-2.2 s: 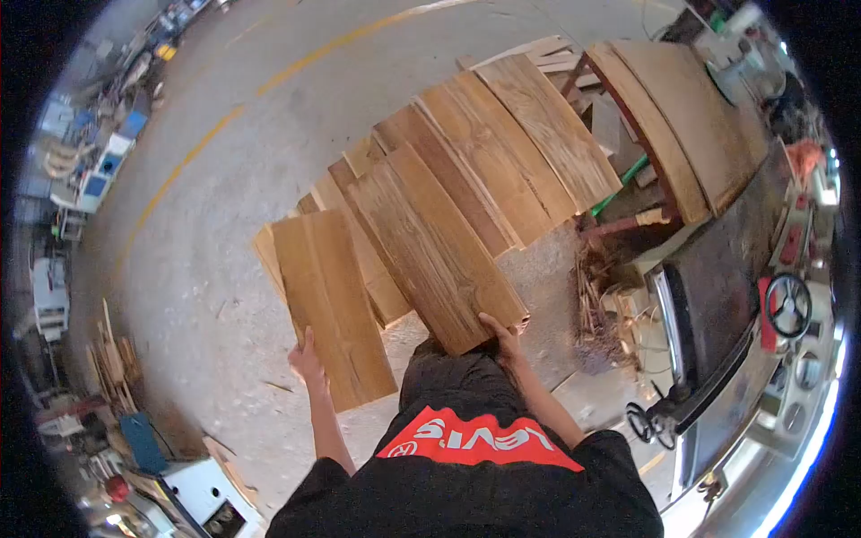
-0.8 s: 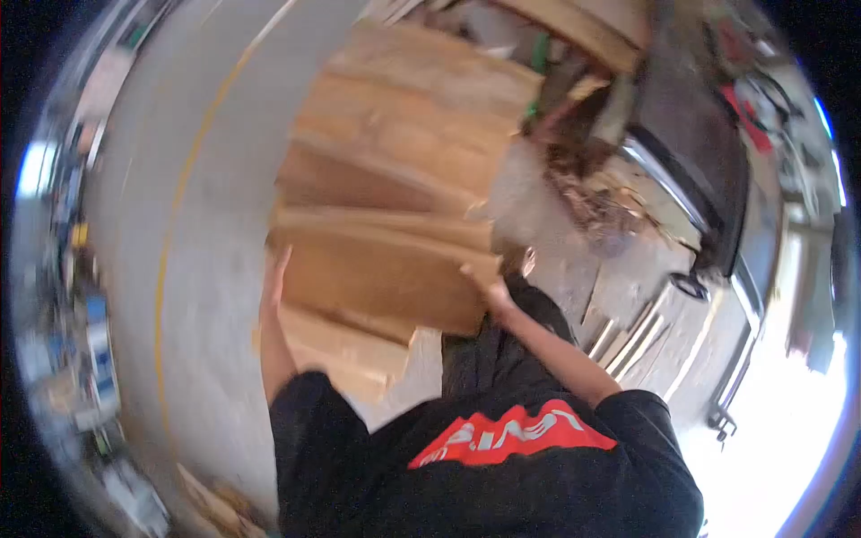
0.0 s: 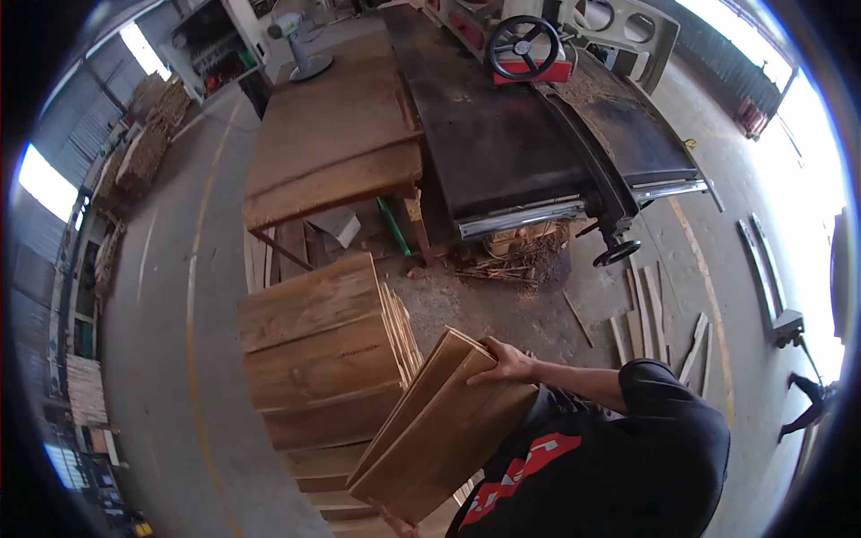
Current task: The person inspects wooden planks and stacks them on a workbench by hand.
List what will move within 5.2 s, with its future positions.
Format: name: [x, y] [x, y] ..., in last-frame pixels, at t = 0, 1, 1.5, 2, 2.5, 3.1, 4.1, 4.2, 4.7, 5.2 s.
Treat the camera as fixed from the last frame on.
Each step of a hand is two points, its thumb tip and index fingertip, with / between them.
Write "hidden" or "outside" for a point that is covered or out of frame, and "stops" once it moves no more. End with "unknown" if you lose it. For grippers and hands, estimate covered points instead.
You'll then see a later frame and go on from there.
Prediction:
golden-brown wooden plank: [444, 437] [364, 139] [350, 101] [359, 100] [505, 121] [588, 128] [576, 130] [576, 134] [568, 119] [541, 96]
left hand: [378, 493]/[383, 487] [315, 138]/[315, 159] [358, 109]/[322, 119] [374, 119]/[326, 129] [493, 152]/[437, 137] [587, 204]/[550, 184] [556, 188]/[546, 198] [557, 186]/[550, 201] [551, 149]/[547, 170] [530, 115]/[525, 136]
right hand: [471, 383]/[475, 347] [434, 158]/[450, 167] [384, 157]/[391, 167] [398, 133]/[414, 115] [532, 163]/[530, 153] [603, 189]/[595, 181] [601, 212]/[606, 183] [601, 210]/[598, 197] [586, 194]/[576, 208] [563, 150]/[560, 163]

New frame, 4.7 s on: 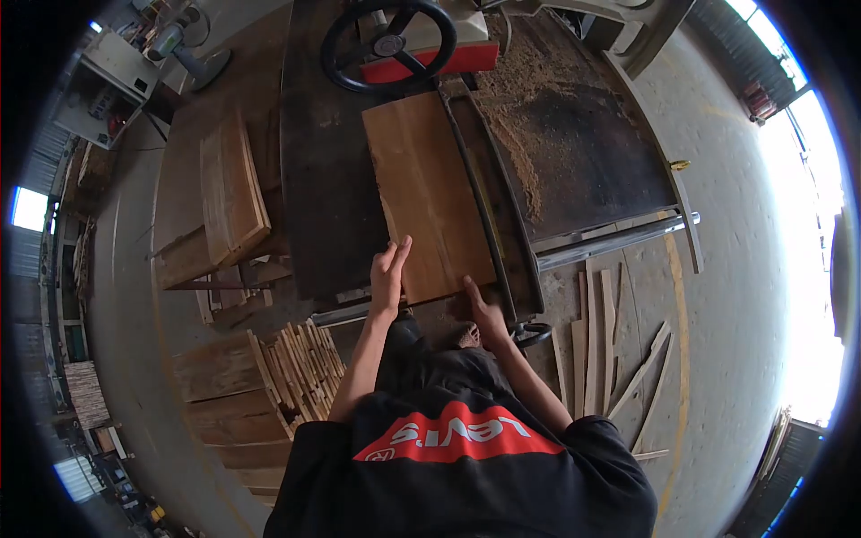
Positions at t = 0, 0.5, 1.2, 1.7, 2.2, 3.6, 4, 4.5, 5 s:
golden-brown wooden plank: [428, 195] [401, 139] [374, 113] [383, 100] [383, 100] hidden hidden hidden hidden
pale-grained wooden plank: [233, 186] [233, 186] [228, 179] [226, 180] [288, 210] [415, 150] [405, 132] [396, 123] [394, 108]
wooden plank with dark crack: hidden hidden hidden hidden [235, 192] [235, 192] [235, 192] [230, 186] [258, 218]
left hand: [403, 237]/[397, 268] [395, 161]/[391, 190] [257, 189]/[208, 198] [256, 195]/[213, 202] [323, 258]/[267, 241] [437, 189]/[396, 173] [423, 161]/[386, 147] [258, 190]/[210, 201] [245, 264]/[264, 245]
right hand: [467, 281]/[458, 289] [451, 204]/[446, 222] [443, 144]/[437, 158] [444, 198]/[434, 202] [394, 255]/[392, 261] [452, 218]/[442, 235] [449, 193]/[444, 206] [438, 156]/[435, 168] [316, 279]/[331, 214]

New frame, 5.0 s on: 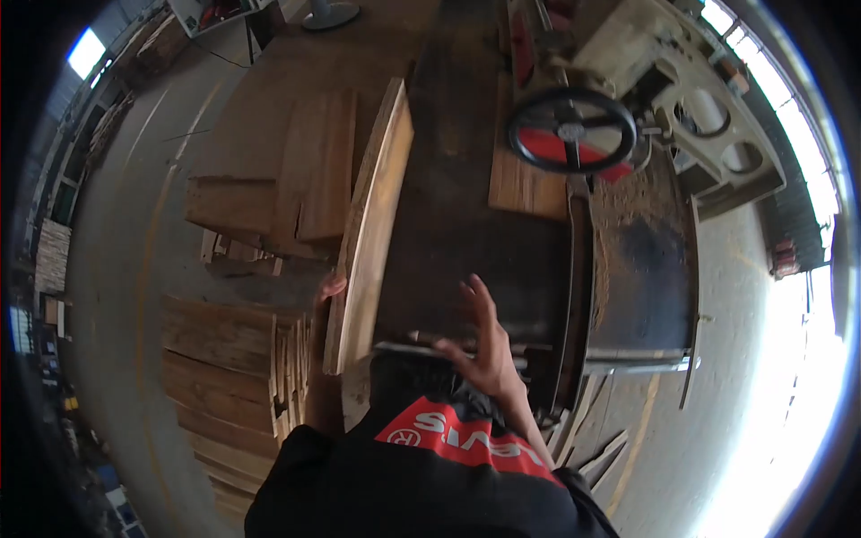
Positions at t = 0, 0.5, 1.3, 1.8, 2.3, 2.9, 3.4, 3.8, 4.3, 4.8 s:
wooden plank with dark crack: [370, 229] [500, 332] [563, 280] [516, 206] [494, 177] [496, 142] [496, 142] hidden hidden hidden
wide wooden plank with pale edges: [316, 168] [316, 168] [316, 168] [316, 168] [315, 164] [311, 166] [313, 193] [351, 262] [477, 311] [500, 312]
left hand: [340, 275]/[358, 257] [458, 341]/[450, 321] [532, 231]/[508, 226] [447, 170]/[416, 160] [350, 194]/[286, 179] [344, 216]/[319, 190] [265, 222]/[267, 220] [332, 329]/[328, 317] [437, 378]/[426, 345] [478, 405]/[454, 348]
right hand: [441, 341]/[476, 282] [486, 415]/[516, 375] [535, 329]/[517, 339] [549, 269]/[537, 271] [549, 234]/[537, 241] [531, 237]/[523, 240] [506, 231]/[499, 234] [401, 307]/[409, 285] [494, 371]/[514, 351] [514, 389]/[503, 380]

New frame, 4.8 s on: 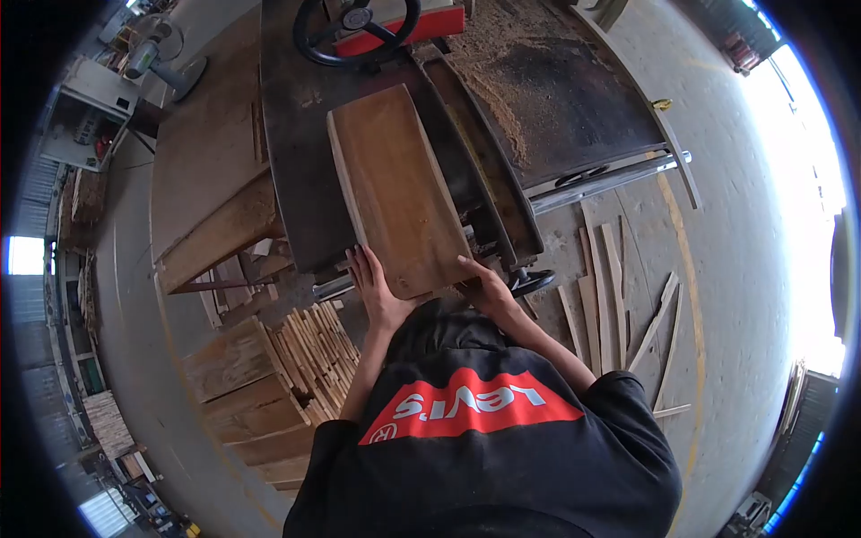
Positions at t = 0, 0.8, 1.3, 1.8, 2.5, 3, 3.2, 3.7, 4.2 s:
wide wooden plank with pale edges: [400, 192] [381, 186] [349, 195] [324, 205] [399, 161] [405, 145] [405, 146] [406, 143] [410, 139]
left hand: [434, 292]/[364, 245] [412, 179]/[416, 143] [354, 174]/[343, 135] [309, 187]/[270, 207] [398, 180]/[355, 168] [405, 166]/[361, 149] [432, 203]/[370, 166] [453, 230]/[389, 175] [455, 218]/[394, 167]
right hand: [463, 258]/[455, 258] [443, 235]/[445, 243] [455, 249]/[443, 263] [440, 272]/[442, 281] [454, 278]/[446, 237] [452, 223]/[444, 232] [458, 238]/[456, 240] [569, 248]/[547, 267] [570, 240]/[556, 269]

